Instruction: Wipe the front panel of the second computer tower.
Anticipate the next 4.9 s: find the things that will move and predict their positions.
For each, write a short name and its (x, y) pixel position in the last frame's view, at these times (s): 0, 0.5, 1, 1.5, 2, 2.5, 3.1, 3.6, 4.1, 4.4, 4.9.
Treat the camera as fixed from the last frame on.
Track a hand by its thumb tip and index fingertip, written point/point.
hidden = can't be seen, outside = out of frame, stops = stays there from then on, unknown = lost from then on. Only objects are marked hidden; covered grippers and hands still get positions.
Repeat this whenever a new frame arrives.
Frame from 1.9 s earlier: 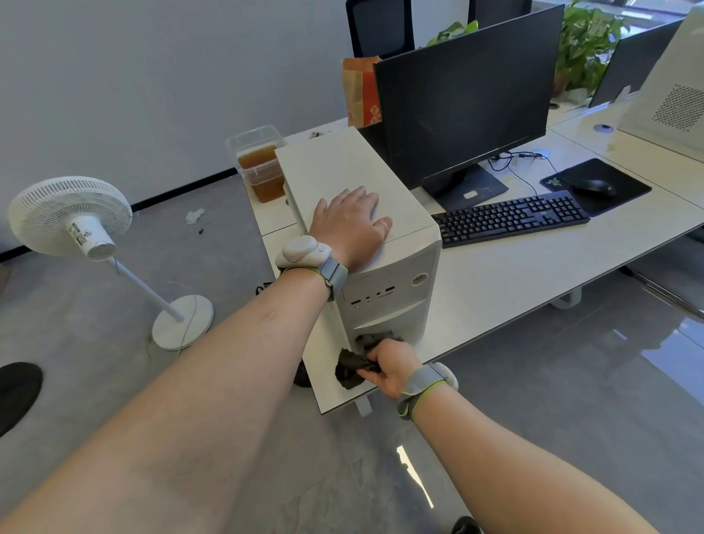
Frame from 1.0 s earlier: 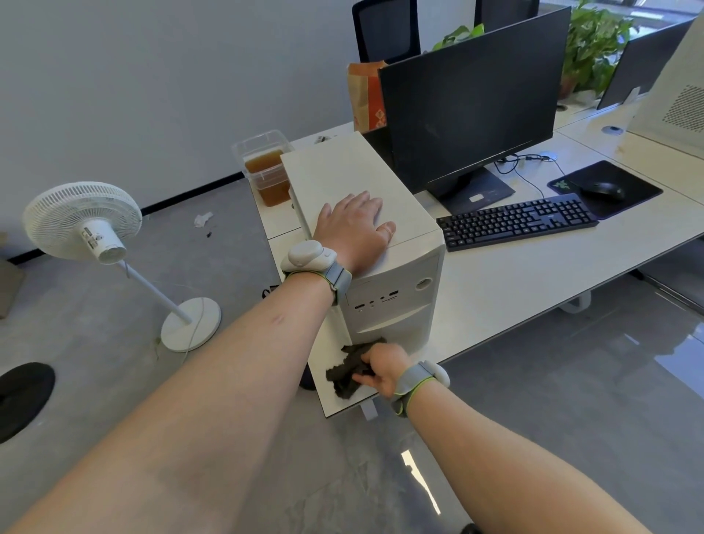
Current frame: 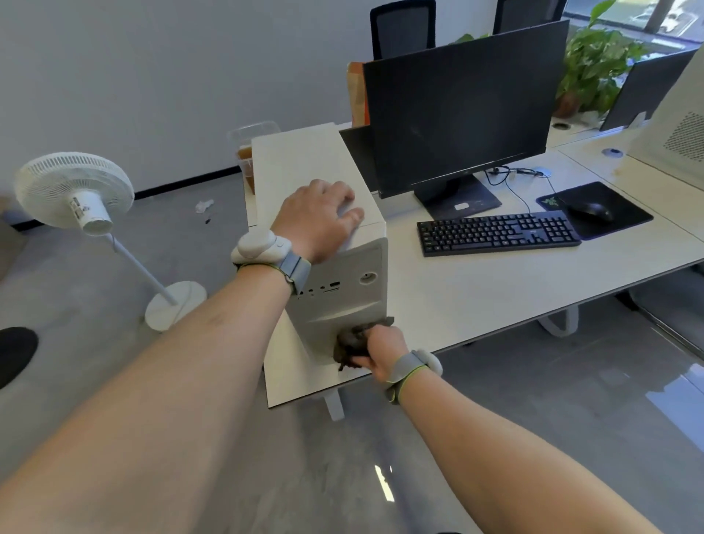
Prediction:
white computer tower: (324, 237) (322, 238) (317, 237) (320, 240) (322, 250) stops
dark gray cleaning cloth: (356, 341) (364, 316) (359, 342) (363, 319) (375, 327) (349, 347) (346, 351) (316, 335) (301, 356) (312, 360) (363, 346)
right hand: (363, 318)/(364, 326) (373, 322)/(371, 312) (365, 338)/(376, 334) (370, 308)/(362, 302) (373, 326)/(385, 313) (362, 351)/(361, 337) (361, 354)/(360, 338) (327, 342)/(324, 327) (316, 356)/(307, 337) (328, 364)/(323, 342) (364, 355)/(367, 344)

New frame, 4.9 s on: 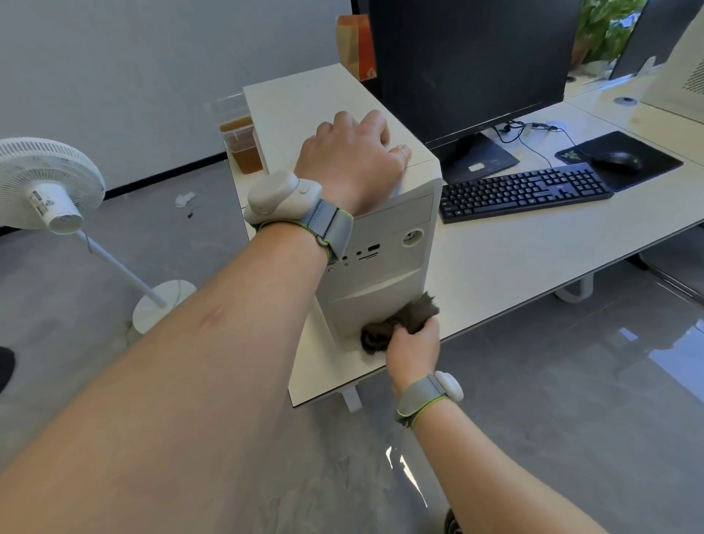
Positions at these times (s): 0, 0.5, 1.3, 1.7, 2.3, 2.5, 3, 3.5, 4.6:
white computer tower: (353, 207) (355, 210) (355, 208) (356, 209) (356, 206) (355, 208) (354, 207) (355, 209) (346, 178)
dark gray cleaning cloth: (398, 323) (384, 332) (397, 329) (389, 328) (353, 329) (338, 346) (330, 330) (389, 316) (377, 130)
left hand: (400, 143)/(383, 143) (399, 140)/(383, 140) (400, 140)/(384, 140) (400, 139)/(384, 140) (400, 138)/(383, 139) (400, 139)/(383, 141) (399, 137)/(382, 140) (400, 138)/(383, 142) (331, 50)/(359, 96)
right hand: (401, 333)/(404, 321) (389, 331)/(392, 321) (411, 324)/(409, 313) (394, 338)/(400, 322) (347, 331)/(362, 321) (347, 340)/(349, 333) (330, 333)/(341, 319) (397, 322)/(398, 302) (359, 137)/(352, 139)

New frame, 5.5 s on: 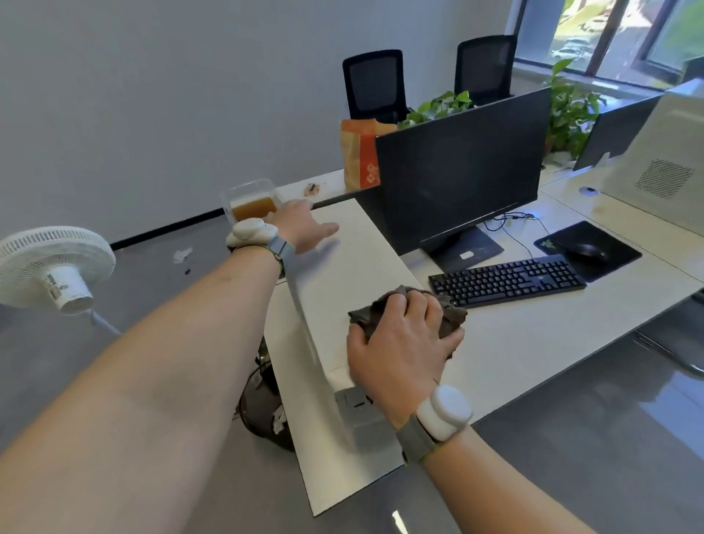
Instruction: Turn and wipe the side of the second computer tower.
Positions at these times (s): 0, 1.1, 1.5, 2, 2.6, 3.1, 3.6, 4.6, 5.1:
white computer tower: (347, 314) (362, 317) (370, 332) (394, 315) (399, 311) (390, 320) (393, 318) stops
dark gray cleaning cloth: (405, 312) (424, 269) (449, 277) (448, 234) (391, 279) (364, 303) (361, 293) (325, 333) (357, 330)
left hand: (337, 224)/(308, 209) (318, 239)/(278, 246) (313, 261)/(266, 260) (316, 269)/(280, 293) (316, 278)/(299, 274) (315, 278)/(305, 280) (314, 279)/(306, 284) (293, 278)/(303, 275) (296, 282)/(303, 274)
right hand: (358, 326)/(387, 311) (421, 280)/(420, 278) (436, 299)/(442, 277) (457, 248)/(446, 238) (384, 277)/(380, 259) (372, 333)/(347, 299) (346, 344)/(339, 300) (326, 361)/(310, 313) (363, 318)/(334, 304)

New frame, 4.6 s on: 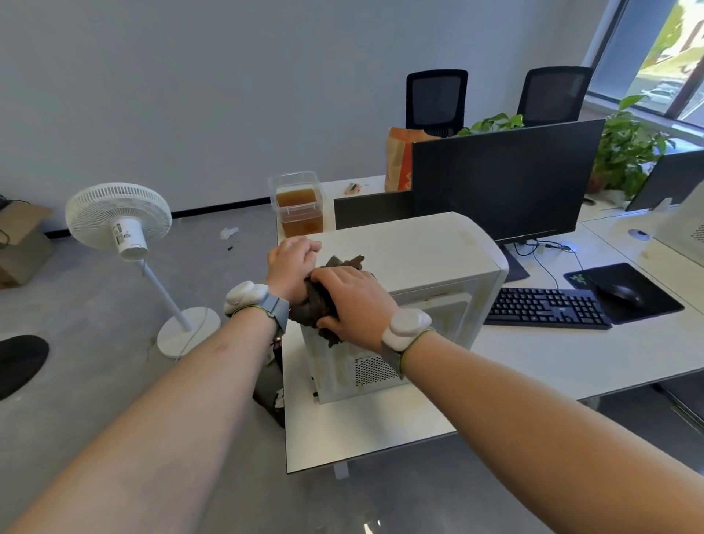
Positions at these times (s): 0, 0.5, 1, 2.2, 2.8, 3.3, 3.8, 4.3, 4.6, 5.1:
dark gray cleaning cloth: (324, 298) (352, 300) (328, 297) (394, 257) (419, 303) (365, 320) (436, 306) (450, 294) (448, 308) (486, 316)
left hand: (309, 250)/(320, 251) (311, 254)/(320, 250) (315, 252)/(320, 249) (330, 262)/(350, 250) (348, 256)/(350, 259) (348, 257)/(350, 260) (346, 257)/(350, 260) (348, 256)/(351, 258) (348, 257)/(352, 261) (363, 252)/(355, 258)
right hand: (320, 322)/(315, 278) (359, 290)/(336, 273) (317, 324)/(321, 280) (410, 257)/(399, 238) (398, 311)/(425, 295) (350, 329)/(358, 324) (423, 311)/(436, 293) (435, 295)/(457, 278) (443, 316)/(449, 299) (486, 319)/(488, 294)

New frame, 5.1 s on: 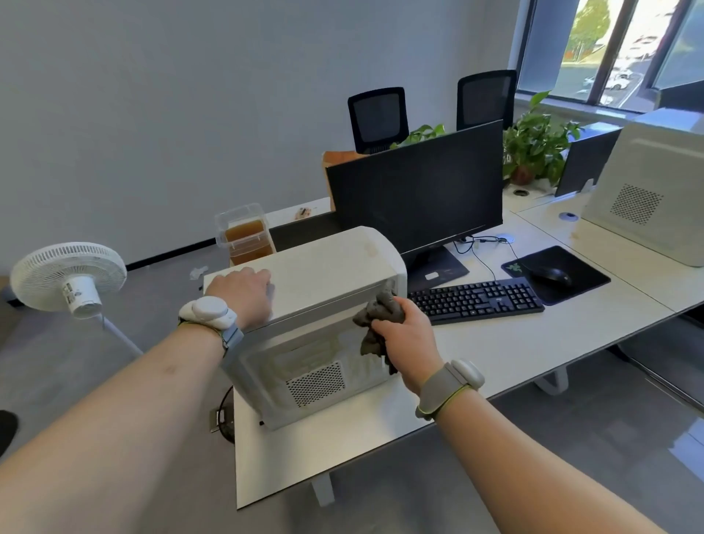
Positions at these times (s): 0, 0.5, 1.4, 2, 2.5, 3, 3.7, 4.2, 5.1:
dark gray cleaning cloth: (378, 323) (390, 301) (396, 340) (407, 315) (404, 336) (403, 358) (411, 378) (390, 365) (406, 376)
left hand: (267, 280)/(263, 287) (355, 269)/(358, 259) (355, 267)/(358, 259) (354, 267)/(357, 258) (353, 267)/(357, 258) (353, 267)/(358, 257) (352, 268)/(359, 258) (352, 268)/(358, 257) (352, 263)/(358, 267)
right hand: (378, 325)/(379, 301) (393, 302)/(396, 296) (400, 326)/(396, 328) (409, 325)/(407, 304) (411, 331)/(402, 322) (409, 349)/(399, 344) (419, 370)/(416, 377) (394, 352)/(395, 357) (421, 375)/(405, 371)

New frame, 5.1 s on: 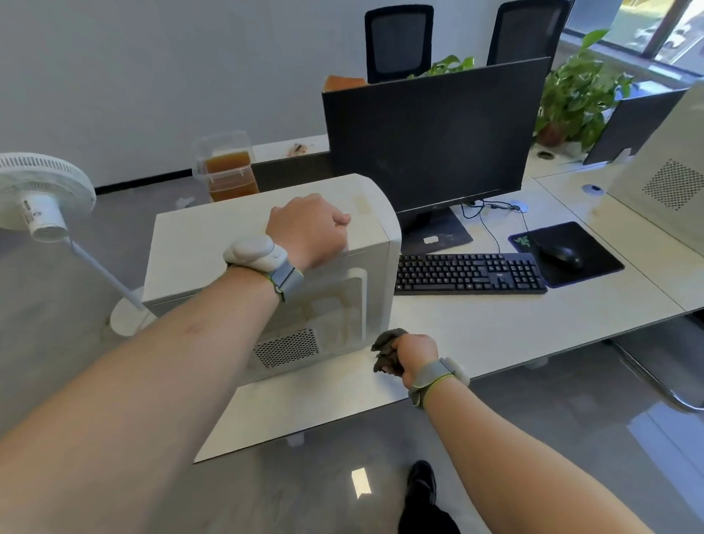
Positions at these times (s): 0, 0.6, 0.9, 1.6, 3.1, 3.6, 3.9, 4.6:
white computer tower: (280, 277) (282, 272) (280, 273) (281, 269) (292, 268) (275, 276) (272, 281) (269, 282)
dark gray cleaning cloth: (387, 351) (374, 317) (409, 285) (366, 347) (263, 241) (276, 250) (201, 295) (216, 308)
left hand: (339, 220)/(347, 226) (345, 215)/(344, 218) (344, 215)/(343, 217) (345, 212)/(344, 213) (222, 222)/(237, 217) (216, 246)/(238, 230) (215, 242)/(235, 229) (216, 240)/(235, 229)
right hand: (404, 352)/(387, 346) (385, 306)/(385, 306) (438, 252)/(408, 265) (373, 338)/(375, 335) (246, 265)/(259, 266) (277, 270)/(268, 252) (211, 328)/(199, 299) (209, 324)/(215, 298)

